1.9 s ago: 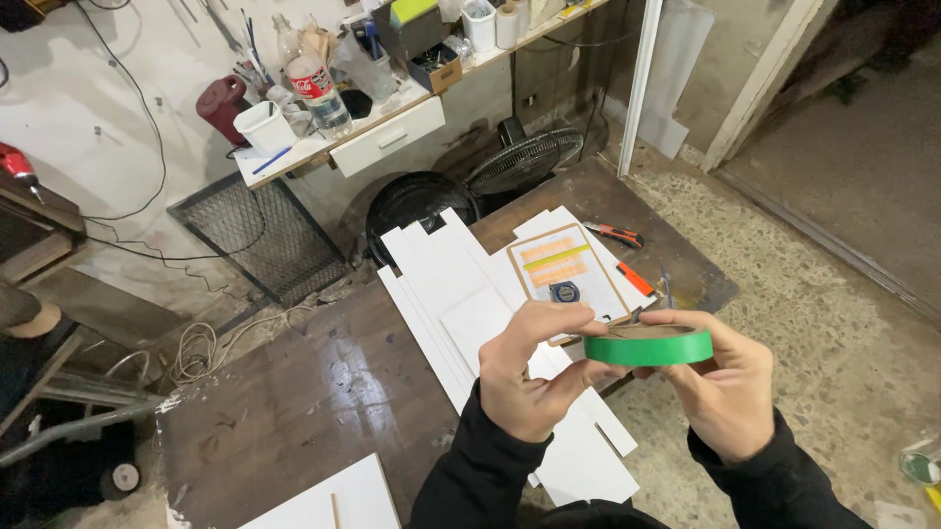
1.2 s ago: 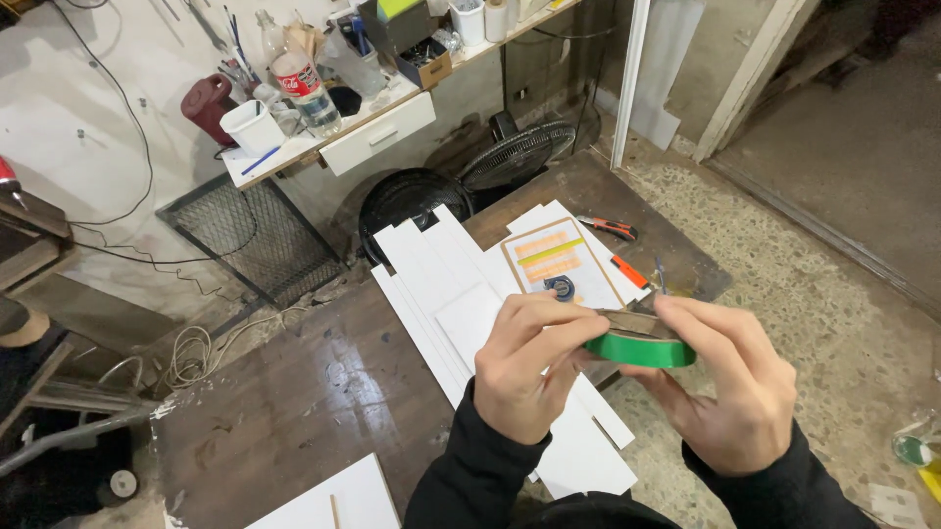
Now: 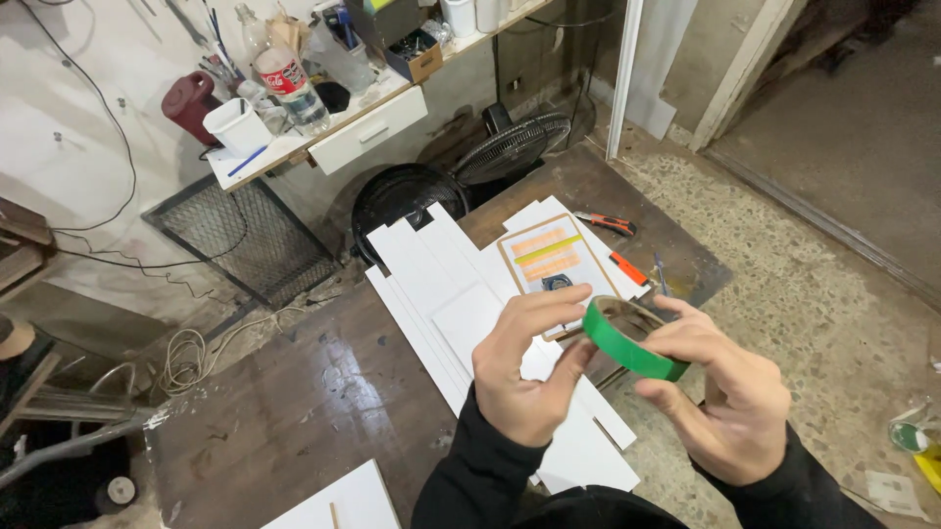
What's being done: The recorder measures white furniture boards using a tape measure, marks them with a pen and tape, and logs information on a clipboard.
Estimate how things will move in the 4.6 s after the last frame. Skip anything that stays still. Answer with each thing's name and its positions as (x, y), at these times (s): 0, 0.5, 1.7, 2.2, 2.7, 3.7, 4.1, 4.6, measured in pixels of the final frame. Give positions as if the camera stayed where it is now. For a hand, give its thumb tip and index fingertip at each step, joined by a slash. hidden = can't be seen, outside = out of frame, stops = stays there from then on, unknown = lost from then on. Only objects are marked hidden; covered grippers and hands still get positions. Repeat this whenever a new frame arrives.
green tape roll: (635, 338) (656, 319) (647, 315) (643, 314) (642, 312) (637, 311) (636, 313) (629, 308)
left hand: (596, 345)/(579, 309) (630, 363)/(608, 343) (617, 353)/(595, 343) (614, 348)/(596, 330) (614, 347)/(600, 332) (610, 348)/(600, 334) (610, 346)/(592, 334) (609, 348)/(589, 339)
right hand: (639, 387)/(651, 349) (630, 359)/(651, 347) (617, 346)/(632, 343) (616, 348)/(632, 343) (613, 346)/(627, 340) (609, 345)/(616, 333) stops

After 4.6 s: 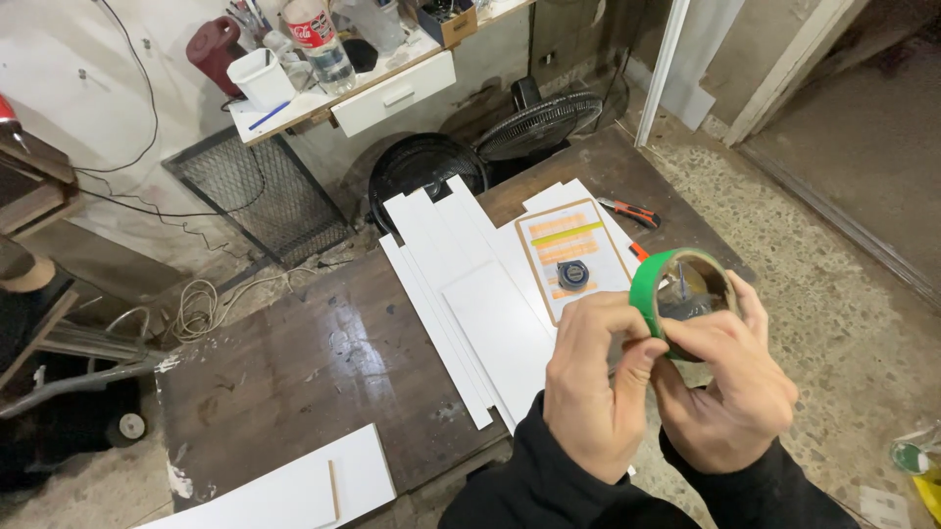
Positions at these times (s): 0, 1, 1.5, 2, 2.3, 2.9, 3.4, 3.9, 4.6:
green tape roll: (684, 300) (666, 302) (652, 314) (619, 324) (623, 321) (622, 324) (613, 340) (607, 378) (591, 343)
strip of green tape: hidden hidden hidden hidden hidden (583, 321) (593, 331) (583, 360) (511, 296)
left hand: (661, 340)/(640, 329) (623, 327)/(619, 313) (613, 324)/(606, 310) (579, 315)/(570, 300) (568, 306)/(554, 304) (562, 314)/(549, 315) (572, 321)/(561, 322) (566, 346)/(559, 348) (485, 301)/(482, 305)
right hand: (654, 336)/(662, 323) (635, 349)/(645, 325) (619, 353)/(629, 328) (627, 357)/(634, 371) (624, 346)/(630, 358) (619, 339)/(621, 336) (629, 335)/(635, 349) (622, 360)/(634, 377) (568, 341)/(569, 332)

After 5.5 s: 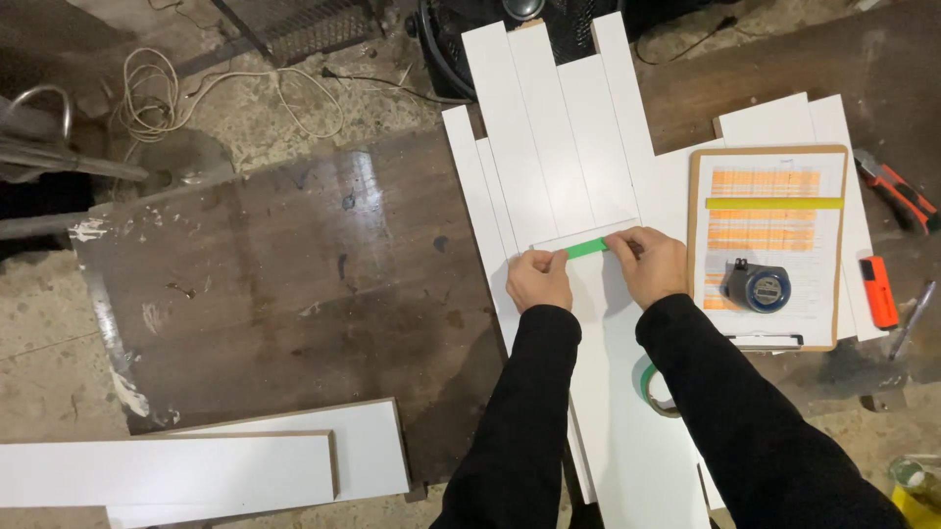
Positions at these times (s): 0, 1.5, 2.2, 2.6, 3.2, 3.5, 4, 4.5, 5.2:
strip of green tape: (585, 248) (621, 238) stops
blue ballpoint pen: (912, 320) (912, 320) (925, 305) (739, 342) (634, 288) stops
left hand: (563, 254)/(555, 265) (527, 254)/(520, 258) (496, 277)/(482, 252) (499, 270)/(480, 241) (490, 250)/(472, 225) stops
right hand: (610, 241)/(616, 240) (658, 250)/(681, 247) (911, 334)/(939, 347) (713, 306)/(712, 307) (602, 263)/(602, 260) (603, 269)/(602, 264) (601, 270)/(602, 267) (599, 265)/(602, 259) (598, 265)/(601, 259)

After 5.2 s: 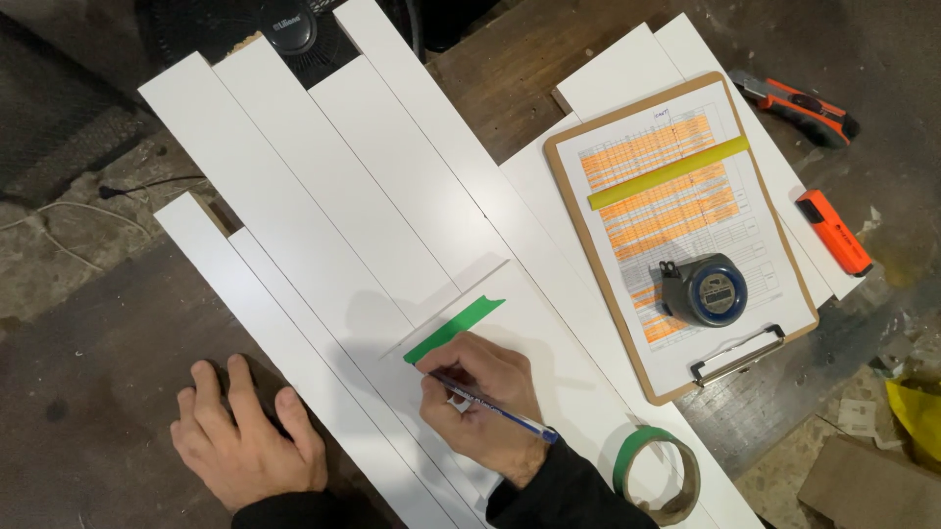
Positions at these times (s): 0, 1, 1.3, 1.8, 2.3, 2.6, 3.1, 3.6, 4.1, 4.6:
blue ballpoint pen: (490, 404) (489, 395) (473, 410) (457, 414) (472, 409) (469, 407) (471, 405) stops
left hand: (284, 387)/(235, 362) (327, 380)/(248, 352) stops
right hand: (431, 381)/(432, 373) (446, 360)/(448, 350) (445, 363)/(451, 356) (440, 362)/(443, 353) (447, 359)/(456, 351) (445, 357)/(455, 350) (448, 354)/(456, 347) stops

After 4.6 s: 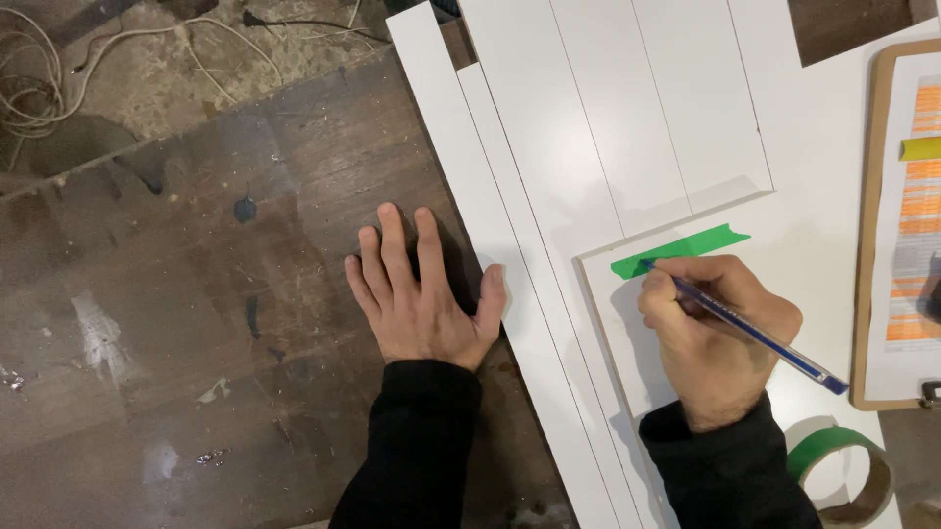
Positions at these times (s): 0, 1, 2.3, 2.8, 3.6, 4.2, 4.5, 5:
blue ballpoint pen: (745, 326) (755, 328) (775, 321) (774, 323) (780, 319) (790, 321) stops
right hand: (657, 272)/(666, 270) (669, 268)/(676, 268) (687, 262)/(693, 260) (686, 264)/(692, 264) (699, 260)/(701, 261) (703, 255)/(705, 257) (709, 255)/(709, 258) (709, 250)/(713, 255)

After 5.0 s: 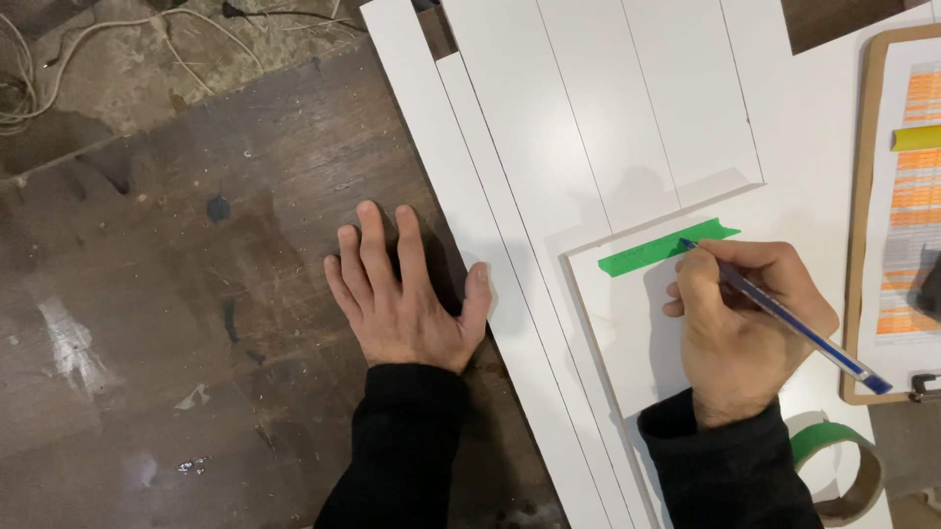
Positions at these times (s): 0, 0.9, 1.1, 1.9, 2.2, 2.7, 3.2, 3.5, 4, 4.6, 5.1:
blue ballpoint pen: (785, 316) (769, 315) (735, 321) (720, 322) (716, 323) (717, 324) (715, 324) (722, 327) (731, 328) stops
right hand: (698, 246)/(701, 251) (700, 265)/(699, 262) (665, 280)/(671, 272) (657, 291)/(664, 282) (656, 291)/(662, 282) (653, 291)/(659, 285) (648, 292)/(656, 284) (652, 291)/(657, 282) (660, 288)/(657, 277) (658, 276)/(667, 266) (658, 270)/(668, 264)

